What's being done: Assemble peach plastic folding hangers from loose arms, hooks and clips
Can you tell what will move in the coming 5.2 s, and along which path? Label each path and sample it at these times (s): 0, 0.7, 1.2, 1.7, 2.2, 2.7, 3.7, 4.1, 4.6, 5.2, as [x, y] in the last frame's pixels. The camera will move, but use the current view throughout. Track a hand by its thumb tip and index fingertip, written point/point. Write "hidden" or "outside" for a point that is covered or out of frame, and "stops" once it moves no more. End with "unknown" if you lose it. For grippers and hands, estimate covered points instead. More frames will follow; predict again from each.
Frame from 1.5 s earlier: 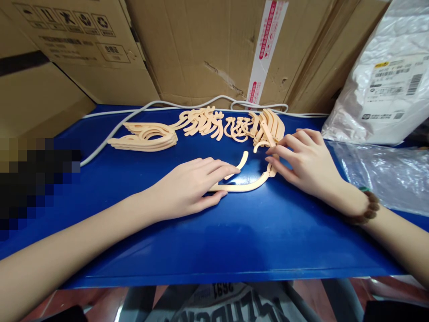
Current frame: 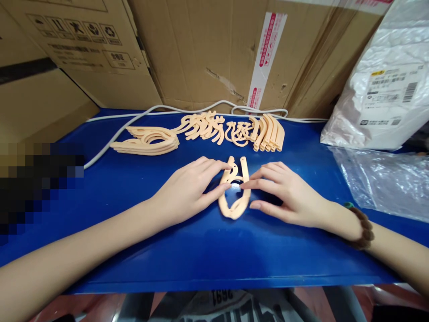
peach folding hanger assembly: [235, 189] [216, 176] [218, 177] [218, 177] [218, 177] [218, 177] [218, 177] [218, 177] [217, 176] [214, 166]
curved peach hanger arm: [255, 128] [255, 128] [259, 128] [287, 111] [297, 117] [282, 133] stops
peach hanger hook: hidden hidden hidden hidden hidden hidden hidden hidden [251, 134] [245, 117]
left hand: [230, 185]/[232, 171] [219, 158]/[226, 153] [261, 127]/[251, 131] [278, 126]/[270, 131] [291, 136]/[283, 139] [264, 147]/[265, 136] [264, 149]/[267, 134] [256, 131]/[261, 116] [223, 168]/[229, 167] [214, 155]/[222, 155]
right hand: [251, 206]/[242, 190] [254, 204]/[243, 191] [258, 195]/[248, 186] [289, 146]/[277, 147] [287, 125]/[300, 125] [281, 120]/[286, 113] [283, 124]/[277, 117] [281, 118]/[280, 114] [257, 135]/[256, 137] [251, 128]/[253, 130]

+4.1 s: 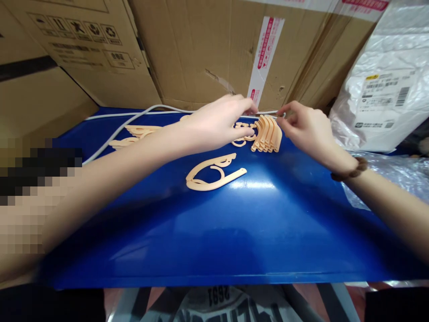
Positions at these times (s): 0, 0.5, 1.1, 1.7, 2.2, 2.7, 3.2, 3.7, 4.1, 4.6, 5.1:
peach folding hanger assembly: [214, 174] [214, 175] [211, 165] [214, 165] [213, 167] [214, 170] [213, 171] [215, 176] [219, 173] [221, 168] [221, 169]
peach hanger hook: hidden [247, 135] [242, 118] [239, 156] [237, 135] stops
peach hanger clip: hidden hidden hidden hidden [217, 123] [217, 121] [222, 118] [257, 154] [254, 163] [249, 167] [250, 171]
left hand: [252, 132]/[258, 118] [220, 168]/[226, 166] [211, 154]/[219, 155] [225, 172]/[225, 164] [223, 179]/[221, 178] [223, 176]/[227, 168] [218, 173]/[221, 164] [227, 188]/[229, 175] [229, 184]/[223, 185] [229, 179]/[221, 182] [230, 181]/[226, 182]
right hand: [278, 120]/[277, 116] [253, 136]/[253, 138] [248, 129]/[250, 131] [254, 166]/[254, 167] [246, 129]/[245, 133] [216, 128]/[216, 117] [231, 123]/[224, 107] [255, 161]/[267, 170] [251, 168]/[258, 174] [250, 170]/[250, 176] [246, 176]/[245, 177]

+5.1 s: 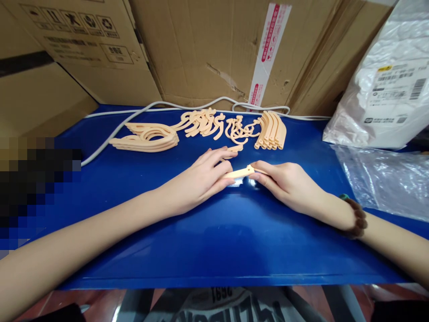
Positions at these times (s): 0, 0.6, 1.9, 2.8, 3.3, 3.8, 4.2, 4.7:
peach folding hanger assembly: [225, 167] [225, 169] [224, 169] [224, 171] [225, 171] [225, 173] [226, 173] [226, 178]
peach hanger clip: [255, 169] [254, 173] [253, 172] [253, 176] [259, 180] [259, 181] [262, 185] [263, 191]
left hand: [234, 180]/[230, 181] [232, 182]/[228, 182] [232, 181]/[231, 183] [232, 182]/[229, 185] [233, 184]/[229, 187] [233, 186]/[229, 187] [233, 188]/[228, 190] [234, 194]/[232, 194]
right hand: [250, 175]/[249, 176] [253, 178]/[254, 174] [251, 179]/[255, 173] [252, 179]/[257, 176] [250, 183]/[263, 181] [249, 185]/[265, 184] [247, 188]/[266, 189] [247, 198]/[268, 196]

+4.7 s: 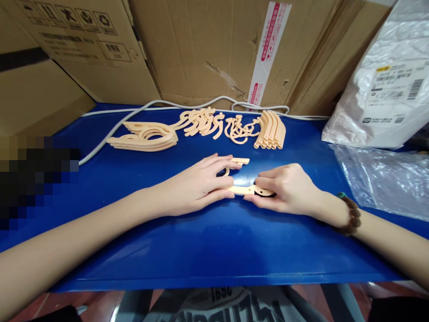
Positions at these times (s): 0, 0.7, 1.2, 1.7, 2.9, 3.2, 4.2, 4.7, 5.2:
peach hanger clip: [263, 191] [266, 198] [256, 198] [239, 181] [238, 185] [237, 181] [239, 186] [240, 188] [244, 179]
left hand: [233, 194]/[232, 194] [233, 190]/[228, 187] [229, 180]/[231, 163] [229, 175]/[228, 162] [232, 179]/[231, 159] [232, 182]/[234, 161] [215, 173]/[236, 162] [213, 187]/[241, 169] [230, 206]/[240, 160]
right hand: [247, 197]/[268, 195] [247, 207]/[268, 198] [249, 211]/[256, 202] [253, 194]/[246, 190] [251, 195]/[239, 189] [253, 188]/[240, 182] [252, 181]/[250, 175] [247, 199]/[241, 175] [246, 204]/[235, 170]

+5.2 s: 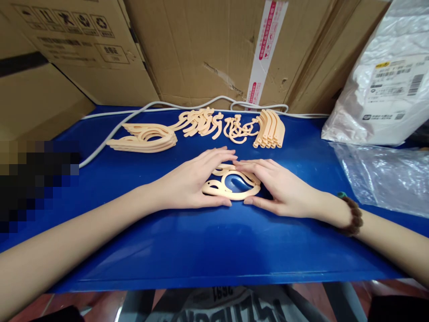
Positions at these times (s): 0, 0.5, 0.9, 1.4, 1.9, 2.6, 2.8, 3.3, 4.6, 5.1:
peach folding hanger assembly: [232, 182] [232, 182] [235, 176] [235, 176] [212, 138] [140, 128] [144, 129] [144, 131] hidden [144, 132]
peach hanger clip: [243, 178] [243, 176] [246, 166] [246, 166] hidden hidden hidden hidden hidden hidden
left hand: [229, 206]/[239, 159] [233, 204]/[239, 161] [235, 201]/[239, 157] [235, 200]/[240, 157] [210, 159]/[208, 118] [138, 137]/[141, 114] [138, 139]/[145, 115] [140, 142]/[147, 118] unknown
right hand: [246, 203]/[234, 170] [245, 203]/[241, 163] [251, 174]/[259, 183] [251, 173]/[261, 183] [257, 167]/[250, 171] [250, 186]/[242, 176] [249, 188]/[239, 173] stops

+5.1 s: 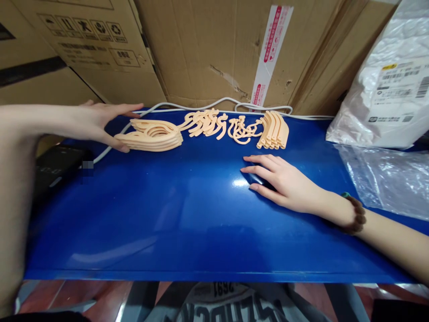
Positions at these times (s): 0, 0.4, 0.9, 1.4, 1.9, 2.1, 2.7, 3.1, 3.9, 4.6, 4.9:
left hand: [132, 144]/[136, 104] [137, 143]/[141, 112] [140, 146]/[142, 111] [140, 148]/[146, 112] [142, 150]/[146, 113] [144, 150]/[146, 113] [148, 148]/[149, 104] [229, 173]/[232, 150] [229, 179]/[236, 161] stops

